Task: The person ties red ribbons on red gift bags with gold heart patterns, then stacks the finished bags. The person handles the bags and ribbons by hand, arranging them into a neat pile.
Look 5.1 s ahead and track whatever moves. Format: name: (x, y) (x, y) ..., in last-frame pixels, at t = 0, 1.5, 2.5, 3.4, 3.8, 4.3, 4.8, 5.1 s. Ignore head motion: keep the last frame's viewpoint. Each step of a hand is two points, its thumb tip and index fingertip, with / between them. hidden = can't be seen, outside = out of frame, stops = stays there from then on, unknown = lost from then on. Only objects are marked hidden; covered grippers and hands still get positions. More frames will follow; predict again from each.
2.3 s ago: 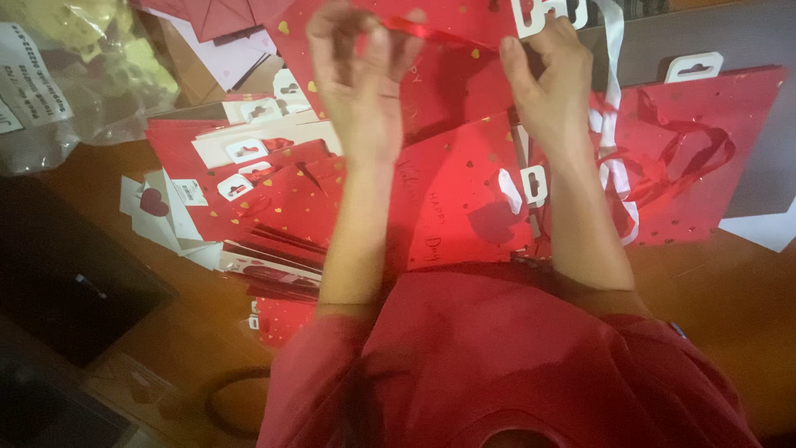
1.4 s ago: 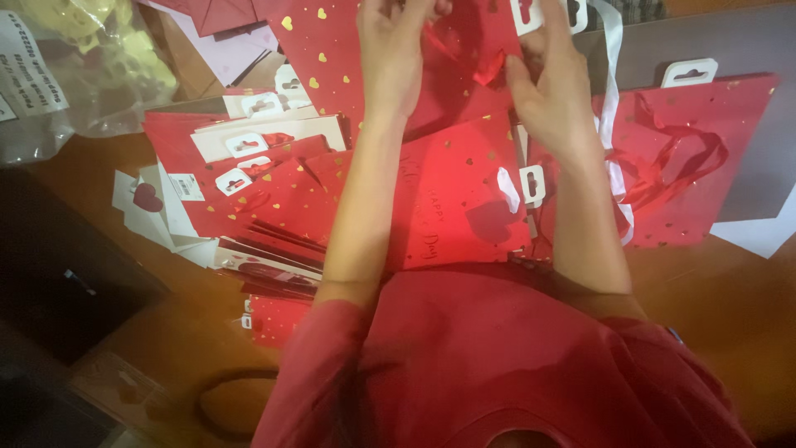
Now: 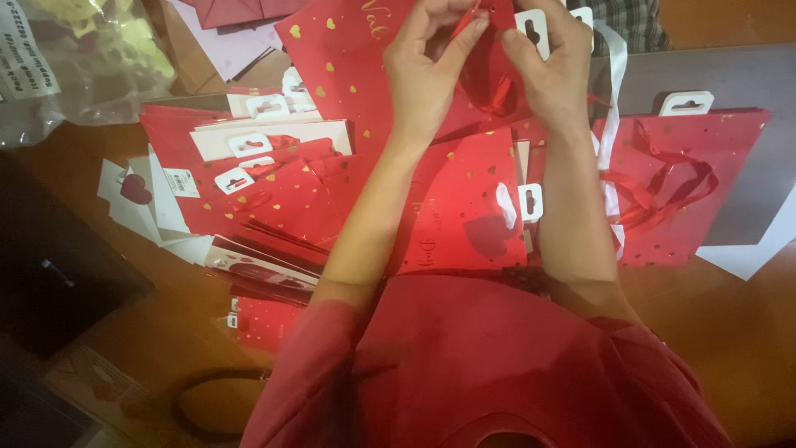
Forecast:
red gift bag with gold hearts: (398, 62) (391, 70) (398, 67) (395, 66) (406, 64) (422, 48) (422, 41) (420, 47)
red satin ribbon: (485, 81) (485, 91) (474, 71) (493, 48) (465, 44) hidden hidden hidden
left hand: (476, 24)/(469, 3) (468, 21)/(470, 24) (455, 12)/(470, 23) (519, 61)/outside (491, 55)/outside (515, 107)/(527, 40) (495, 106)/(495, 25) (510, 117)/(509, 39)
right hand: (511, 36)/(510, 3) (509, 41)/(508, 31) outside outside (532, 77)/(520, 77) (505, 113)/(501, 81) (533, 75)/(529, 45) (572, 82)/outside

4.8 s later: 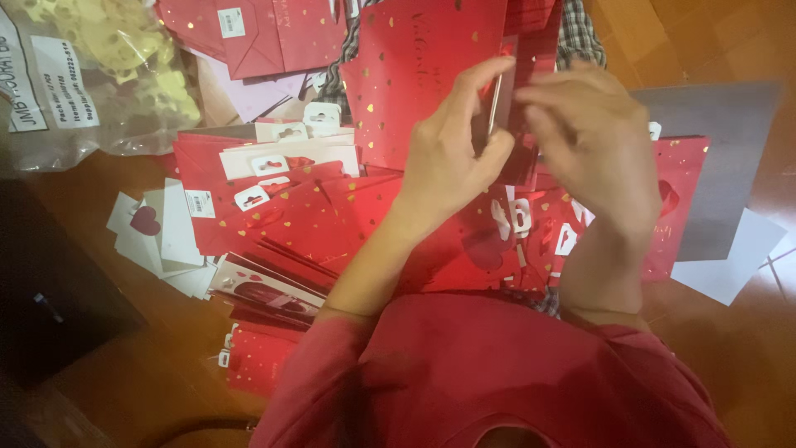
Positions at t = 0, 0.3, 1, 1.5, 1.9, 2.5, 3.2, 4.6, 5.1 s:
red gift bag with gold hearts: (438, 77) (438, 80) (427, 179) (426, 157) (425, 150) (427, 148) (428, 138) (434, 143) (438, 148)
red satin ribbon: hidden hidden hidden hidden (641, 166) (547, 172) (505, 184) (501, 158) (481, 130)
left hand: (495, 132)/(498, 67) (508, 140)/(511, 74) (479, 259)/(472, 256) (529, 168)/(519, 133) (514, 156)/(519, 123) (510, 197)/(508, 147) (492, 158)/(499, 130) (496, 156)/(494, 153) (433, 101)/(431, 89)
right hand: (527, 106)/(523, 84) (559, 110)/(599, 21) (540, 206)/(531, 208) (553, 175)/(540, 154) (615, 157)/(625, 150) (535, 159)/(540, 152) (509, 170)/(515, 167) (517, 171)/(538, 120) (517, 166)/(512, 147)

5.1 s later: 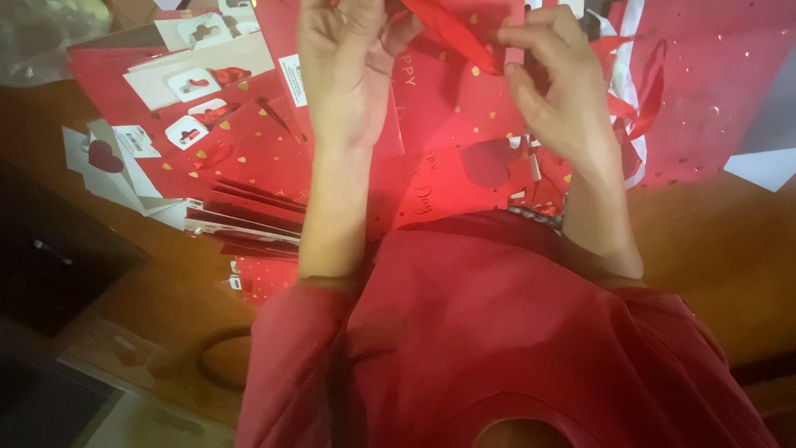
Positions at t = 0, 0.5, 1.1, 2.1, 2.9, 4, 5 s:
red gift bag with gold hearts: (398, 65) (393, 65) (399, 66) (383, 59) (372, 58) (367, 65) (366, 55)
red satin ribbon: (450, 32) (439, 36) (446, 78) (462, 44) (464, 95) (457, 90) outside
left hand: outside outside (409, 29)/(396, 41) outside (454, 2)/(456, 1) (457, 1)/(454, 9) (502, 45)/outside
right hand: (514, 71)/(506, 43) (498, 97)/(480, 73) (491, 109)/(485, 63) (472, 100)/(482, 102) (510, 22)/(511, 12) (483, 1)/(497, 13) outside

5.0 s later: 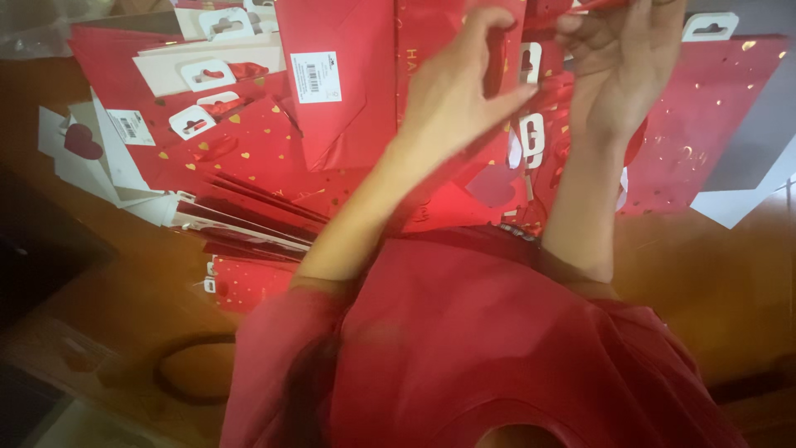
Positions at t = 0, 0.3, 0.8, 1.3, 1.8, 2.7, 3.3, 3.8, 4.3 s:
red gift bag with gold hearts: (398, 68) (394, 69) (428, 90) (384, 167) (406, 167) (398, 159) stops
red gift bag with gold hearts: hidden hidden hidden (429, 28) (423, 11) (429, 4) (428, 12) (461, 16) (462, 15)
red satin ribbon: (553, 17) (486, 52) hidden hidden hidden (479, 162) stops
red satin ribbon: hidden hidden hidden hidden hidden hidden (537, 36) (533, 1) outside
left hand: (521, 80)/(498, 21) (485, 68)/outside (531, 145)/(562, 81) (512, 112)/(531, 82) (556, 36)/outside (518, 37)/outside (522, 32)/(528, 4) outside outside
right hand: (641, 4)/outside (533, 108)/(518, 110) (523, 124)/(517, 115) (486, 197)/(492, 198) (527, 164)/(519, 158) (571, 43)/(576, 33) (562, 36)/(559, 30) (570, 17)/(571, 16) (573, 17)/(596, 9)

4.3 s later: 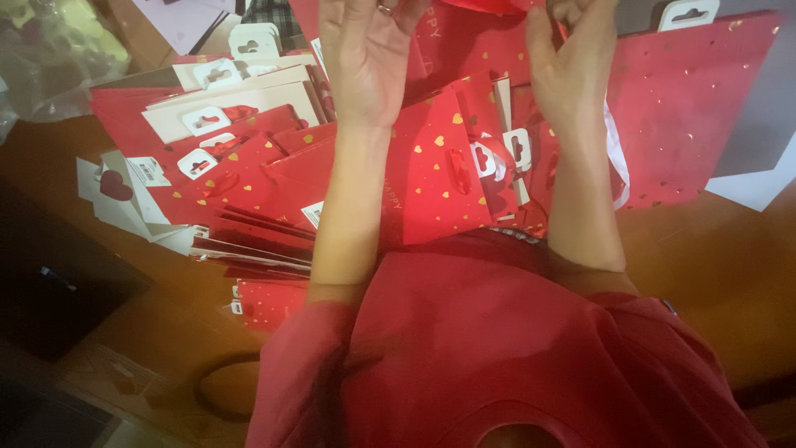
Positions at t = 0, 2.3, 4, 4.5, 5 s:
red gift bag with gold hearts: (423, 31) (404, 26) (413, 22) (413, 18) (417, 13)
red satin ribbon: (485, 6) (507, 50) (533, 8) (526, 4) hidden
left hand: outside outside/(495, 2) outside (534, 20)/outside (541, 71)/(575, 11)
right hand: (538, 11)/outside outside unknown

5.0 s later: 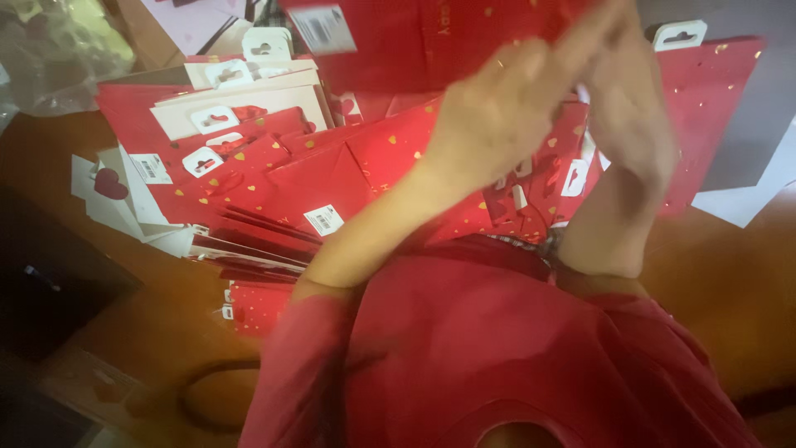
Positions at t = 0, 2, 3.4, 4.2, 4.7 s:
red gift bag with gold hearts: (435, 27) (374, 164) stops
bunch of gift bags, red top one with dark heart tag: hidden hidden (364, 234) (418, 262) (418, 274)
cream illustrated gift bag with red tag: hidden (474, 20) (403, 165) hidden hidden
left hand: (549, 90)/(587, 35) (441, 16)/outside (415, 149)/(399, 111) (424, 320)/(431, 309) (413, 329)/(449, 291)
right hand: (588, 54)/(579, 25) (590, 51)/(586, 47) (498, 153)/(499, 122) (520, 227)/(500, 237) (552, 246)/(521, 249)

